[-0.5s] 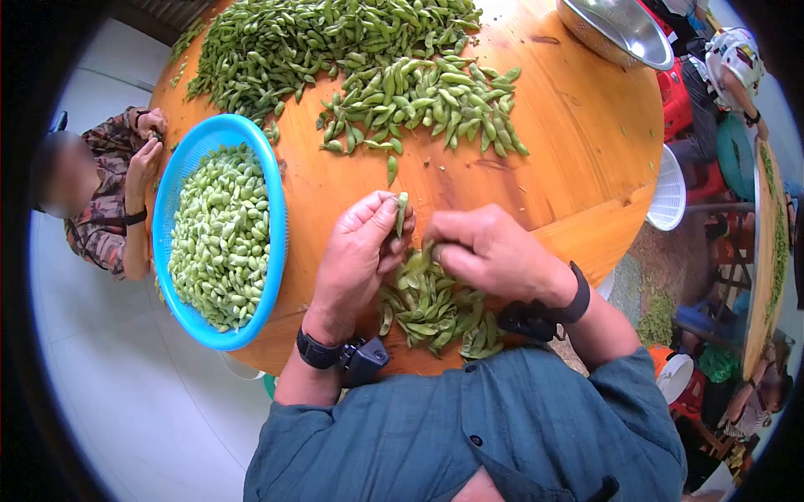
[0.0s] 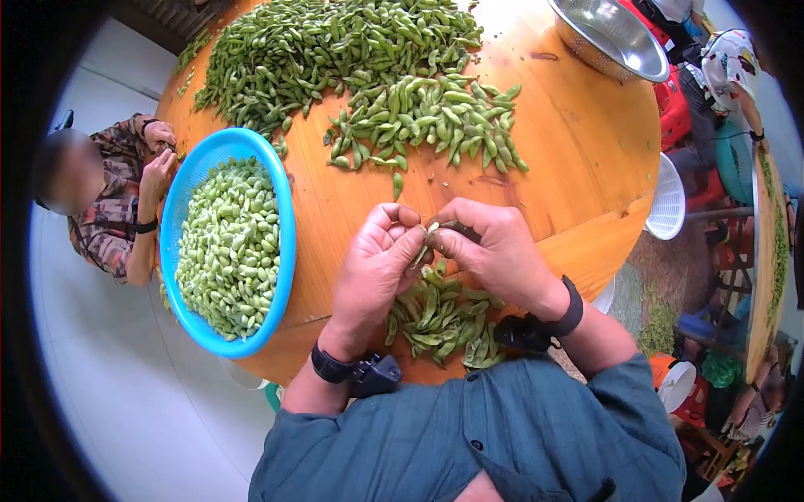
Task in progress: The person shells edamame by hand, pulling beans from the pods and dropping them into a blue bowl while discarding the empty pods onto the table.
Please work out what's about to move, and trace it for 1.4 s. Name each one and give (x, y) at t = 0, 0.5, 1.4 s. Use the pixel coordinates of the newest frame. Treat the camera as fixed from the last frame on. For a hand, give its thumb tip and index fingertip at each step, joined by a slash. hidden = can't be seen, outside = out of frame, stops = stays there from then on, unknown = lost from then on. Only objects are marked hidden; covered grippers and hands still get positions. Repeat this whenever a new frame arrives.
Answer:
left hand: (418, 228)/(421, 218) (418, 223)/(428, 228) (409, 251)/(410, 244)
right hand: (433, 236)/(438, 231) (437, 232)/(446, 233) (433, 245)/(431, 251)

